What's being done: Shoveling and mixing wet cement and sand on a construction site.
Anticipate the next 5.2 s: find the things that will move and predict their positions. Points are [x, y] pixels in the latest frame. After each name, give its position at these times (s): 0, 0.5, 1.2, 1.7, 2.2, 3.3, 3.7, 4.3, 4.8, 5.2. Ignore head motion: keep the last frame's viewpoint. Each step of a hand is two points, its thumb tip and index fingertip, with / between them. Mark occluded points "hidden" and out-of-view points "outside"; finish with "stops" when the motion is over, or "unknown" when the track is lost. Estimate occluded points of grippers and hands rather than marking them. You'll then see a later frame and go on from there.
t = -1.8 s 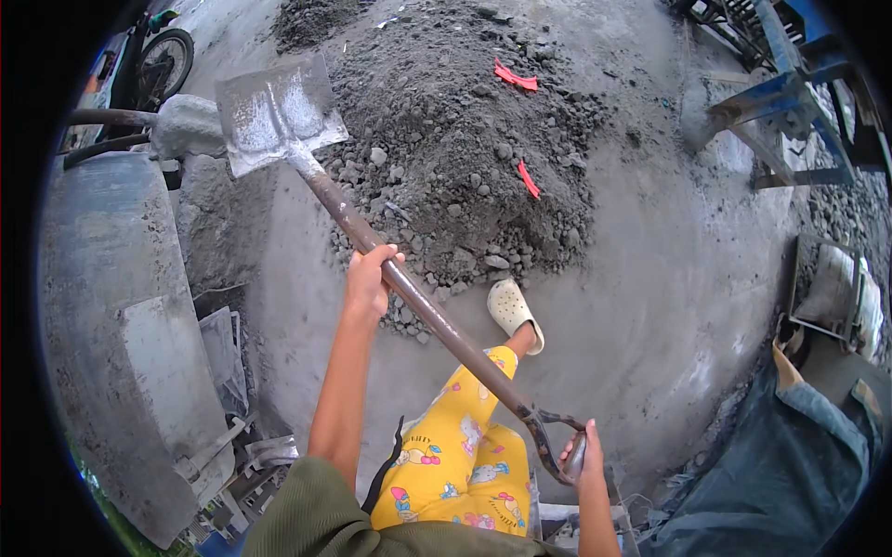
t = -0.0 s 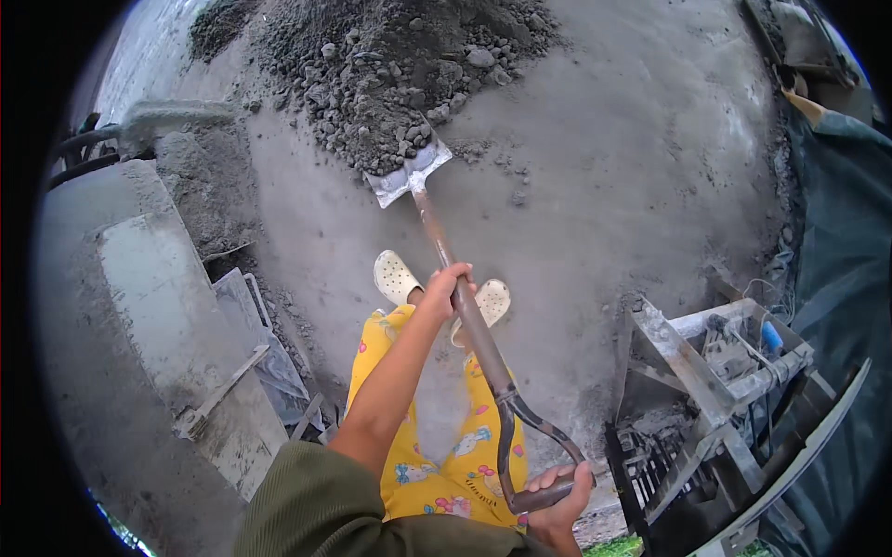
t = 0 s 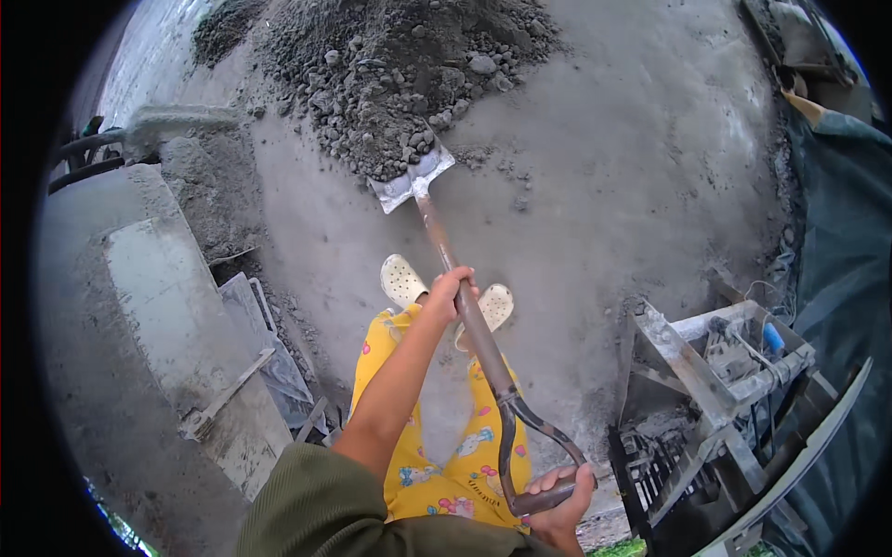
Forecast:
metal shovel with brown D-grip handle: [466, 302] [424, 212] [432, 213] [370, 161] [277, 67] [557, 367] [495, 186] [425, 217] [279, 58] [299, 126]
left hand: [468, 267]/[467, 273] [430, 187]/[426, 192] [443, 199]/[438, 204] [380, 144]/[376, 148] [278, 46]/[274, 54] [574, 365]/[568, 371] [503, 171]/[495, 177] [439, 190]/[433, 195] [289, 29]/[282, 38] [286, 78]/[285, 86]
right hand: [593, 464]/[567, 472] [580, 362]/[546, 381] [592, 379]/[568, 390] [536, 352]/[510, 363] [384, 212]/[363, 223] [644, 525]/[624, 533] [644, 379]/[620, 395] [566, 458]/[535, 463] [389, 227]/[363, 230] [495, 300]/[474, 321]

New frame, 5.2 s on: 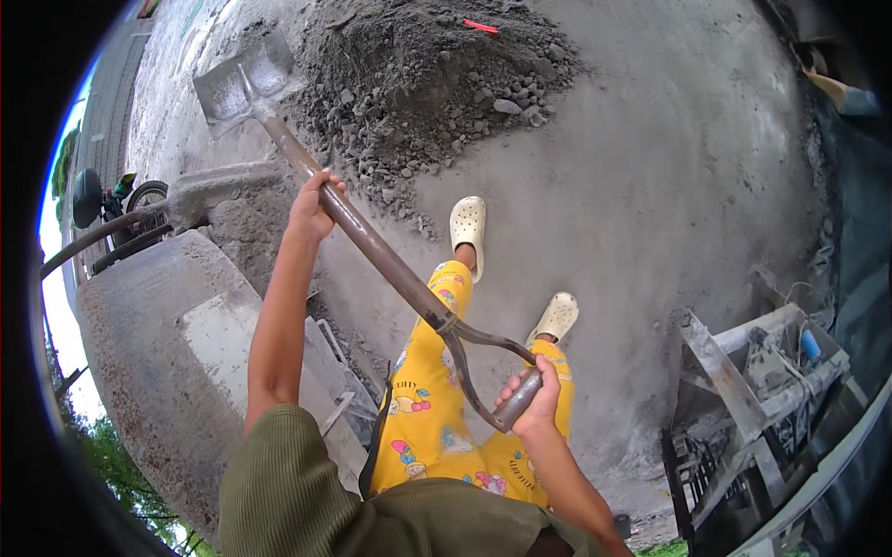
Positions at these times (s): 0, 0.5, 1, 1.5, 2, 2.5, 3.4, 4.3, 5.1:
metal shovel with brown D-grip handle: [354, 226] [555, 380] [443, 279] [426, 252] [338, 166] [437, 295] [330, 178] [425, 275] [290, 153]
left hand: [327, 169]/[328, 176] [559, 356]/[555, 365] [444, 242]/[441, 250] [426, 226]/[422, 232] [324, 123]/[320, 134] [446, 276]/[444, 286] [328, 156]/[327, 160] [426, 248]/[426, 253] [302, 145]/[300, 149]
right hand: [544, 356]/[527, 375] [669, 523]/[651, 522] [567, 420]/[553, 429] [582, 380]/[563, 394] [503, 286]/[492, 306] [628, 465]/[597, 469] [439, 242]/[426, 256] [566, 389]/[549, 403] [349, 173]/[340, 189]

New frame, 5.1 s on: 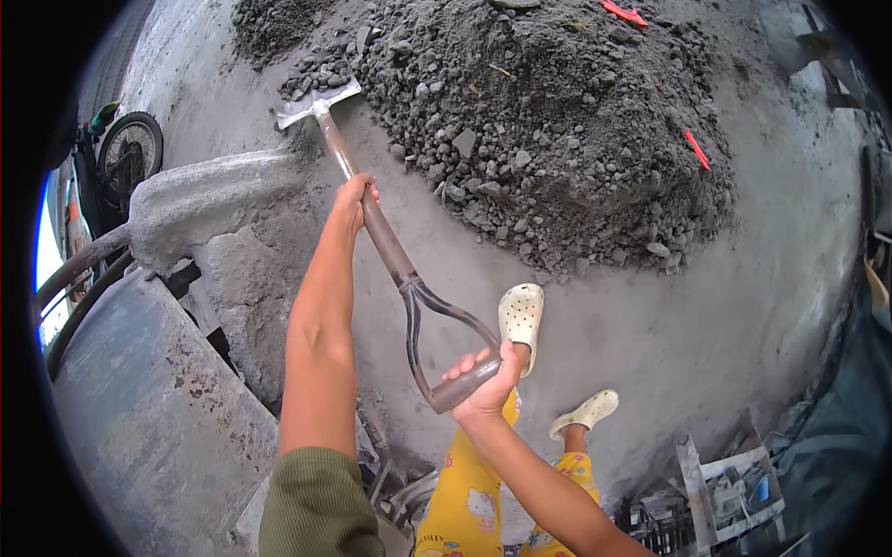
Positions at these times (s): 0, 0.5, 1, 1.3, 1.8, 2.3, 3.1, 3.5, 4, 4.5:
metal shovel with brown D-grip handle: [372, 216] [412, 301] [428, 263] [329, 172] [292, 138] [392, 246] [655, 470] [670, 411] [598, 414] [504, 291]
left hand: [378, 178]/[374, 183] [407, 243]/[402, 252] [432, 226]/[429, 235] [346, 156]/[345, 160] [310, 118]/[307, 124] [393, 207]/[388, 216] [664, 444]/[657, 451] [662, 373]/[657, 382] [598, 381]/[595, 386] [489, 206]/[481, 212]
right hand: [508, 348]/[487, 366] [590, 443]/[565, 461] [576, 454]/[558, 456] [458, 298]/[450, 317] [396, 193]/[381, 218] [599, 404]/[576, 434] outside [767, 522]/[751, 532] [679, 547]/[662, 549] [642, 468]/[623, 486]

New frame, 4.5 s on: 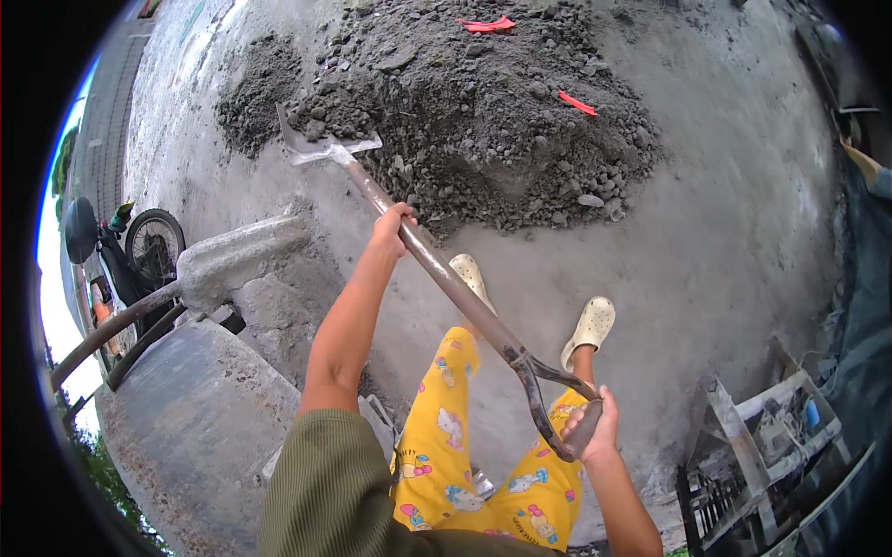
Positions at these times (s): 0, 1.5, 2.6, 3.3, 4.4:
metal shovel with brown D-grip handle: [422, 251] [435, 293] [601, 399] [442, 287] [328, 196]
left hand: [413, 205]/[410, 210] [424, 251]/[420, 258] [589, 364]/[587, 376] [443, 260]/[444, 270] [324, 172]/[318, 179]
right hand: [609, 388]/[593, 409] [580, 389]/[572, 396] [751, 500]/[741, 506] [593, 427]/[579, 429] [430, 287]/[416, 295]

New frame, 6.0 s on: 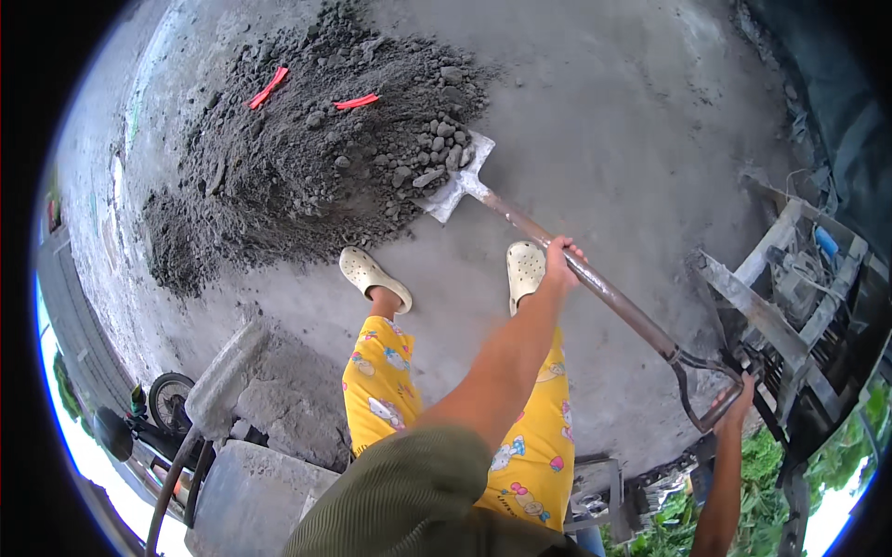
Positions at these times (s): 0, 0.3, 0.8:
metal shovel with brown D-grip handle: [578, 267] [528, 337] [285, 308]
left hand: [574, 231]/[573, 239] [525, 308]/[523, 314] [276, 279]/[275, 285]
right hand: [755, 375]/[738, 391] [716, 436]/[697, 450] [483, 343]/[474, 367]

